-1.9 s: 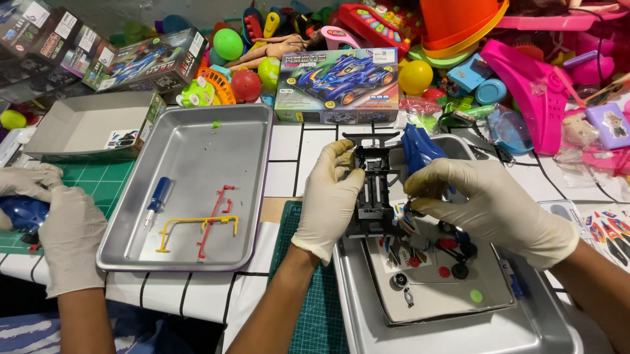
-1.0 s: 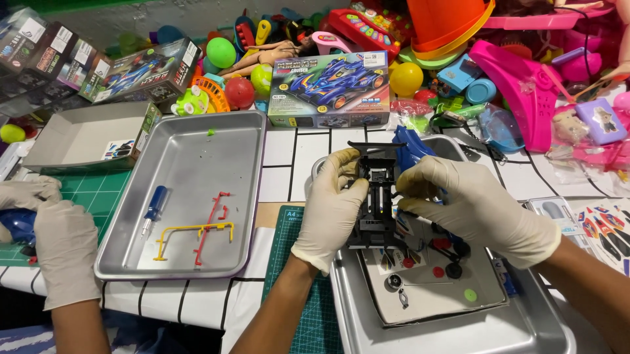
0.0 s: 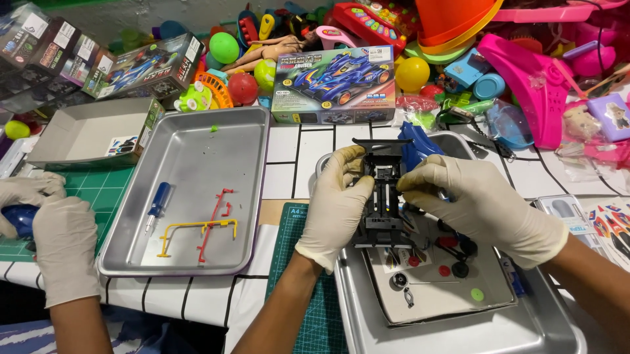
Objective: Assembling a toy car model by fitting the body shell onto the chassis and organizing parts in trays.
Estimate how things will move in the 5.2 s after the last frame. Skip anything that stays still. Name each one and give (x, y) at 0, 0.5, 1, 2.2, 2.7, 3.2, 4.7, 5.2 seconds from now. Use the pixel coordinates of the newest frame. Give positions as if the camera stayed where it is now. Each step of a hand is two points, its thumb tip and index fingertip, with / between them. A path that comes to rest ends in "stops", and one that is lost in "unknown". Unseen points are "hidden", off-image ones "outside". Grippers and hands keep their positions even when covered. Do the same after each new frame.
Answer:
black toy car chassis: (382, 196) (383, 196) (400, 201) (403, 207) (405, 208) (408, 207) (401, 201) (402, 198)
left hand: (367, 180)/(366, 151) (370, 179)/(368, 150) (389, 189)/(385, 164) (397, 189)/(389, 164) (396, 191)/(392, 165) (390, 188)/(384, 162) (383, 183)/(380, 156) (383, 183)/(379, 153)
right hand: (408, 196)/(402, 186) (406, 188)/(393, 171) (416, 177)/(411, 170) (417, 177)/(406, 172) (419, 181)/(405, 179) (421, 177)/(412, 176) (415, 180)/(395, 172) (428, 176)/(398, 166)

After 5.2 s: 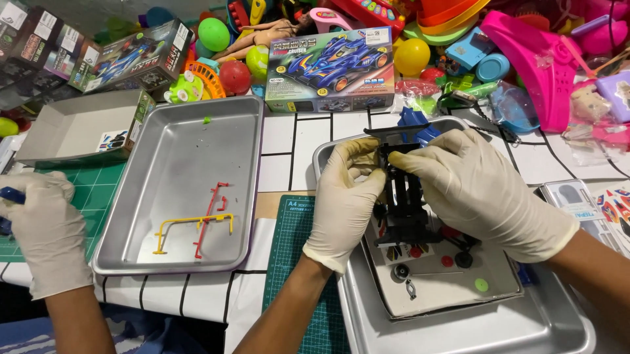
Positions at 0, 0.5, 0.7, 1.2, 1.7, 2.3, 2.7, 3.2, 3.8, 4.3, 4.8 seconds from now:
black toy car chassis: (403, 188) (370, 167) (351, 158) (357, 168) (363, 169) (385, 177) (388, 178) (395, 184) (414, 193) (415, 195) (407, 198)
small silver motor: hidden (420, 232) (420, 232) hidden hidden hidden hidden hidden (411, 164) (411, 165) hidden
left hand: (382, 173)/(378, 141) (347, 156)/(333, 129) (327, 148)/(311, 125) (336, 150)/(324, 130) (342, 151)/(332, 132) (364, 163)/(356, 141) (365, 164)/(357, 141) (376, 172)/(367, 146) (391, 177)/(384, 150) (394, 176)/(384, 149) (396, 168)/(382, 144)
right hand: (430, 164)/(398, 154) (432, 164)/(426, 147) (420, 196)/(414, 188) (423, 237)/(415, 229) (444, 188)/(429, 159) (442, 167)/(433, 157) (440, 177)/(427, 146) (428, 165)/(416, 138) (412, 171)/(407, 144) (410, 171)/(404, 148) (419, 167)/(430, 144)

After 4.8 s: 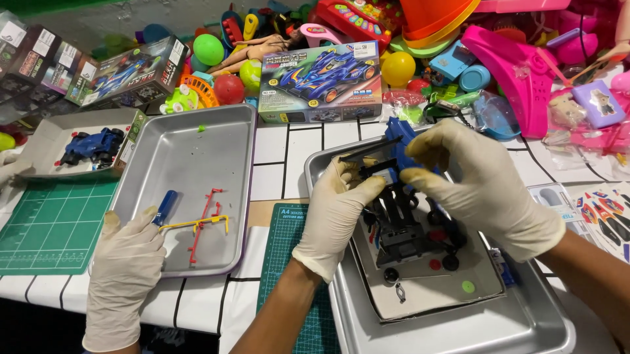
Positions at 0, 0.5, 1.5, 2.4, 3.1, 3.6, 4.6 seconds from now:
black toy car chassis: (393, 205) (394, 209) (397, 206) (359, 183) (356, 183) (397, 203) (389, 189)
small silver motor: hidden hidden hidden (354, 159) (346, 160) (397, 181) (383, 166)
left hand: (381, 176)/(369, 153) (386, 180)/(382, 157) (391, 179)/(373, 159) (355, 160)/(343, 144) (349, 159)/(343, 146) (397, 191)/(388, 159) (403, 176)/(392, 160)
right hand: (403, 174)/(412, 152) (395, 173)/(392, 181) (398, 171)/(393, 170) (420, 187)/(413, 178) (411, 199)/(403, 189) (413, 179)/(400, 164) (415, 162)/(404, 155)

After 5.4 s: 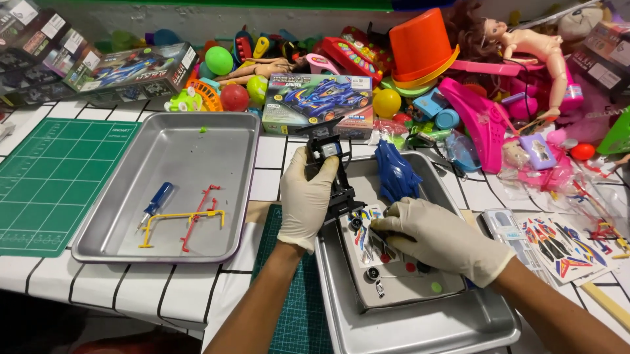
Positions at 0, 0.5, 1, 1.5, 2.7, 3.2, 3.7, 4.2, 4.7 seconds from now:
black toy car chassis: (333, 172) (344, 182) (354, 189) (361, 188) (346, 183) (353, 178) (362, 171) (403, 187) (402, 200)
blue car body shell: (397, 173) (395, 170) (397, 173) (400, 172) (426, 174) (429, 172) (457, 156) stops
small silver motor: (331, 149) (341, 159) (350, 166) (357, 167) (336, 163) (339, 161) (339, 160) (383, 204) (391, 224)
left hand: (337, 157)/(330, 151) (351, 157)/(347, 152) (365, 168)/(360, 158) (371, 168)/(362, 158) (348, 169)/(321, 150) (339, 162)/(320, 151) (348, 161)/(310, 136) (380, 189)/(371, 158) (402, 224)/(393, 176)
right hand: (392, 241)/(378, 227) (405, 197)/(410, 177) (400, 199)/(401, 168) (400, 199)/(400, 169) (401, 201)/(413, 145) (405, 197)/(405, 167) (408, 190)/(413, 168) (423, 170)/(426, 151) (425, 166)/(418, 150)

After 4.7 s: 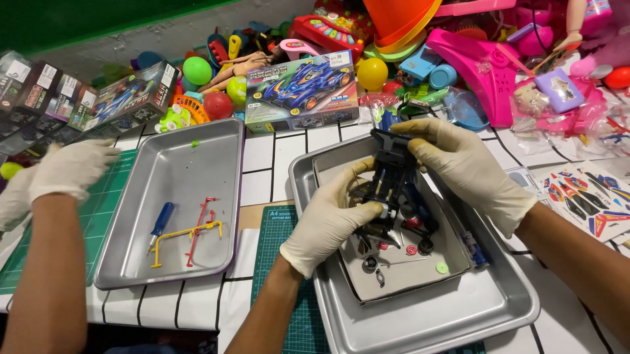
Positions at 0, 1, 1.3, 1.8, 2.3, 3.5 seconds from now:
black toy car chassis: (388, 182) (374, 150) (367, 155) (329, 144) (327, 141) (337, 152)
small silver motor: (380, 209) (374, 180) (370, 183) (340, 169) (339, 164) (326, 172)
left hand: (387, 209)/(375, 157) (365, 200)/(356, 146) (380, 190)/(363, 153) (348, 171)/(329, 153) (345, 165)/(325, 147) (323, 171)/(315, 144)
right hand: (407, 141)/(399, 123) (396, 180)/(385, 170) (395, 184)/(384, 171) (393, 208)/(390, 198) (396, 217)/(393, 204) (394, 224)/(401, 212)

